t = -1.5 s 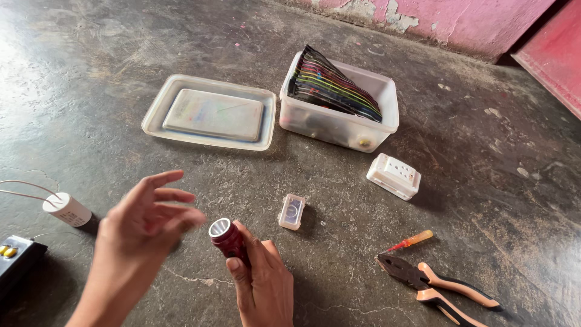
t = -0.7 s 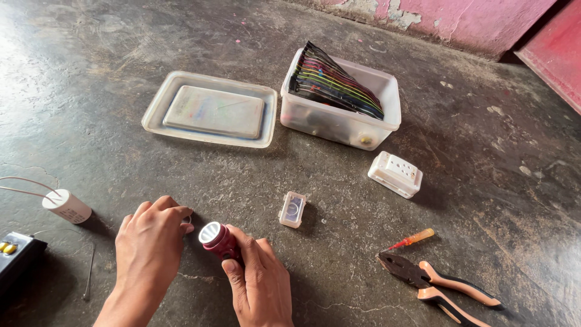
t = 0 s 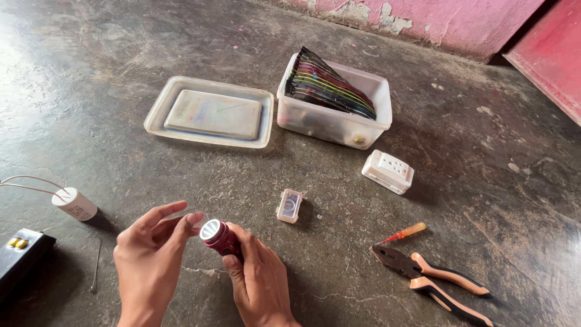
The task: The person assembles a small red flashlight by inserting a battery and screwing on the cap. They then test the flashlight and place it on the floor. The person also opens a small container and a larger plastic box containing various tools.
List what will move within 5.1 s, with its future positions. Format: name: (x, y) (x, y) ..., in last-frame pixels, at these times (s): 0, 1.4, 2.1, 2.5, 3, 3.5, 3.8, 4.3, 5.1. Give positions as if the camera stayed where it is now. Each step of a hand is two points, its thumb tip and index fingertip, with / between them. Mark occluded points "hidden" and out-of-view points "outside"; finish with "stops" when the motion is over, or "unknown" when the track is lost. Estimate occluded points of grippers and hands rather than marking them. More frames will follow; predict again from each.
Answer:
red flashlight body: (225, 243) (252, 296) (236, 309) (238, 314) (234, 306) (237, 302) (238, 299) (241, 300) (228, 300)
clear round lens: (196, 223) (230, 247) (241, 259) (257, 264) (244, 301) (244, 305) (246, 304) (249, 303) (229, 303)
left hand: (189, 218)/(183, 205) (219, 250)/(221, 238) (228, 259)/(230, 246) (212, 260)/(238, 257) (210, 254)/(236, 264) (216, 253)/(239, 266) (216, 252)/(240, 266) (214, 256)/(243, 269) (214, 286)/(226, 269)
right hand: (227, 250)/(229, 226) (247, 306)/(262, 276) (247, 274)/(247, 265) (268, 260)/(260, 257) (251, 291)/(244, 282) (241, 306)/(244, 284) (235, 320)/(244, 285) (237, 322)/(247, 288) (216, 326)/(225, 286)

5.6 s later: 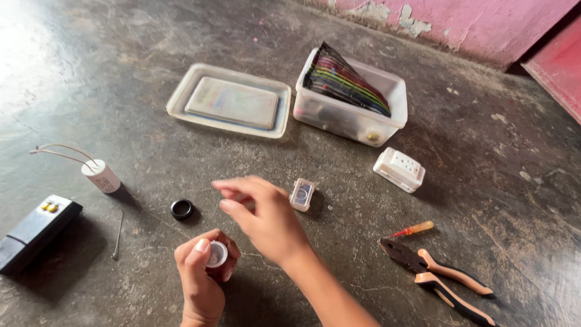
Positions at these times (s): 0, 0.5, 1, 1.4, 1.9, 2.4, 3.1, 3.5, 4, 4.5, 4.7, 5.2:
red flashlight body: (215, 260) (226, 255) (230, 270) (253, 280) (255, 281) (260, 284) (254, 282) (249, 276) (251, 276) (260, 284) stops
clear round lens: (214, 253) (227, 249) (232, 263) (240, 267) (251, 272) (262, 276) (260, 276) (257, 266) (259, 268) (263, 277) stops
black flashlight ring cap: (182, 210) (199, 206) (265, 249) (267, 275) (269, 277) (307, 260) (307, 283) (307, 283) (307, 283) (307, 283) (307, 283) (287, 266)
left hand: (203, 241)/(233, 255) (217, 237)/(242, 253) (223, 248)/(247, 267) (247, 261)/(267, 257) (244, 259)/(270, 252) (256, 259)/(269, 279) (246, 260)/(264, 267) (237, 252)/(253, 245) (245, 257)/(262, 248) (258, 271)/(268, 278) (260, 266)/(270, 281) (257, 264)/(268, 281)
right hand: (223, 204)/(216, 185) (210, 223)/(204, 215) (257, 254)/(261, 235) (269, 288)/(267, 262) (264, 291)/(258, 257) (301, 264)/(296, 245) (259, 299)/(257, 267) (257, 286)/(268, 261) (261, 285)/(266, 263) (276, 290)/(278, 253) (301, 267)/(301, 243) (285, 276)/(280, 251)

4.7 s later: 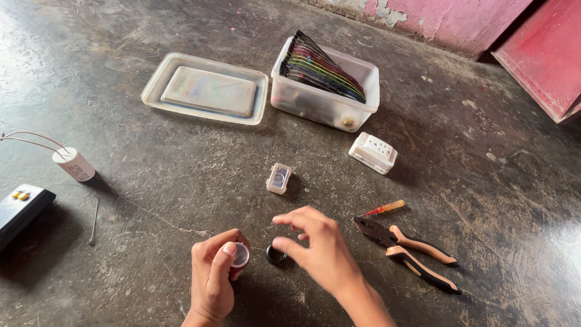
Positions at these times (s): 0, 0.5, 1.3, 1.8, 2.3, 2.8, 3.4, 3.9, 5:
red flashlight body: (235, 262) (234, 258) (225, 260) (235, 263) (235, 257) (244, 240) (247, 236) (245, 236) (243, 226)
clear round lens: (237, 254) (237, 252) (227, 252) (239, 254) (242, 245) (251, 231) (262, 228) (258, 225) (249, 220)
black flashlight ring cap: (277, 253) (254, 238) (280, 232) (283, 233) (286, 236) (289, 238) hidden hidden (289, 240)
left hand: (232, 242)/(244, 258) (229, 240)/(242, 258) (218, 240)/(239, 259) (226, 244)/(251, 238) (221, 250)/(231, 230) (240, 225)/(251, 210) (265, 247)/(255, 214) (261, 242)/(255, 213) (253, 233)/(251, 207)
right hand: (273, 243)/(274, 222) (254, 248)/(250, 227) (270, 240)/(269, 222) (239, 266)/(237, 241) (245, 260)/(243, 242) (255, 241)/(256, 210) (258, 236)/(259, 211) (247, 224)/(266, 220) (282, 240)/(289, 220)

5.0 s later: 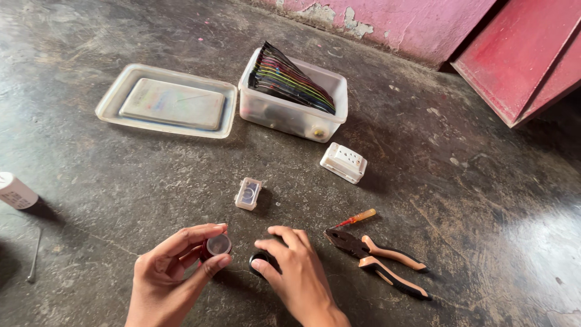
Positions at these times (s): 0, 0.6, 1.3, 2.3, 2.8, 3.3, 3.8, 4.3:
red flashlight body: (211, 252) (214, 255) (212, 255) (200, 273) (196, 272) (190, 272) (164, 265) (172, 263)
clear round lens: (218, 244) (224, 246) (226, 244) (224, 262) (223, 260) hidden hidden hidden
black flashlight ring cap: (261, 263) (239, 234) (224, 244) (218, 264) (217, 259) (215, 261) (179, 253) hidden
left hand: (222, 259)/(220, 230) (229, 264)/(227, 232) (223, 265)/(221, 230) (219, 279)/(208, 264) (206, 278)/(193, 269) (200, 277)/(198, 264) (183, 287)/(172, 276) (191, 270)/(174, 263)
right hand: (255, 262)/(262, 240) (235, 250)/(238, 222) (212, 254)/(219, 230) (217, 287)/(203, 257) (206, 278)/(215, 242) (190, 251)/(221, 256) (143, 258)/(183, 246) (161, 277)/(189, 248)

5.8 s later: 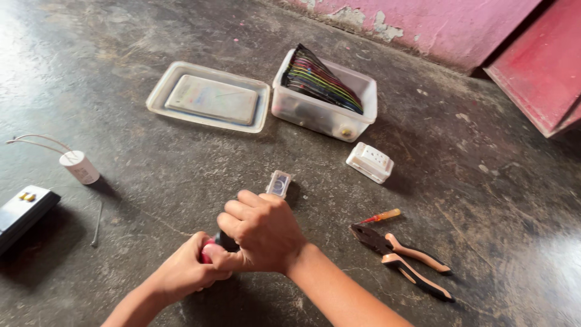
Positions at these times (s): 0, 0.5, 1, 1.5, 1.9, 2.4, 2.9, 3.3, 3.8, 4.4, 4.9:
red flashlight body: (209, 253) (215, 252) (221, 258) (219, 257) (268, 229) (257, 261) (256, 253) (254, 268) (252, 270) (248, 273) (248, 273)
clear round lens: hidden hidden hidden (235, 246) (239, 241) (245, 236) (251, 230) (249, 253) (252, 260) (247, 264) (247, 264)
black flashlight ring cap: (227, 240) (234, 238) (241, 243) (233, 247) (295, 203) (253, 224) (252, 233) (250, 254) (252, 261) (247, 264) (247, 264)
left hand: (232, 269)/(213, 258) (234, 261)/(216, 252) (235, 268)/(218, 268) (243, 266)/(239, 256) (227, 237)/(242, 229) (214, 226)/(234, 227) (234, 250)/(244, 236) (245, 269)/(252, 240) (252, 275)/(250, 234) (258, 289)/(248, 232) (257, 291)/(249, 233)
right hand: (206, 248)/(240, 230) (215, 227)/(250, 242) (223, 235)/(253, 254) (222, 262)/(237, 240) (304, 209)/(294, 205) (252, 230)/(245, 235) (256, 254)/(250, 228) (248, 278)/(257, 234) (247, 276)/(259, 234) (245, 278)/(255, 233) (243, 279)/(257, 231)

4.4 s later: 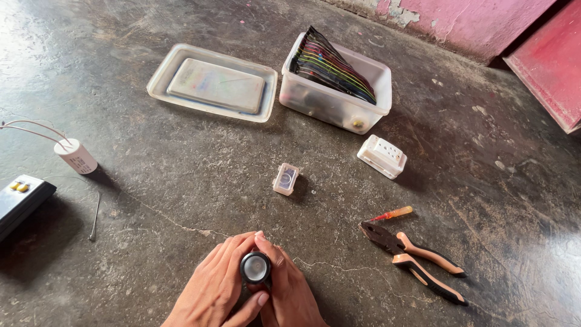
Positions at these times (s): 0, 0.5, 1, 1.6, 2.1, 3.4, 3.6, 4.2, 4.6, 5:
red flashlight body: (256, 277) (256, 278) (274, 249) (265, 242) (262, 244) (245, 239) (249, 242) (248, 231) stops
clear round lens: (255, 267) (255, 268) (285, 230) hidden hidden hidden hidden hidden hidden hidden
black flashlight ring cap: (255, 267) (255, 268) (284, 231) (284, 213) (293, 220) (284, 240) (287, 246) (285, 230) (282, 228) (282, 226)
left hand: (266, 295)/(256, 233) (265, 297)/(257, 234) (255, 271)/(251, 223) (247, 252)/(245, 229) (258, 264)/(251, 231) (215, 216)/(235, 233) (220, 211)/(233, 237) (216, 206)/(229, 237) (211, 205)/(223, 240) (211, 204)/(221, 239)
right hand: (252, 282)/(264, 234) (251, 284)/(266, 232) (270, 252)/(277, 220) (280, 229)/(269, 217) (282, 227)/(276, 226) (249, 247)/(261, 235) (252, 245)/(262, 242) (263, 227)/(256, 233) stops

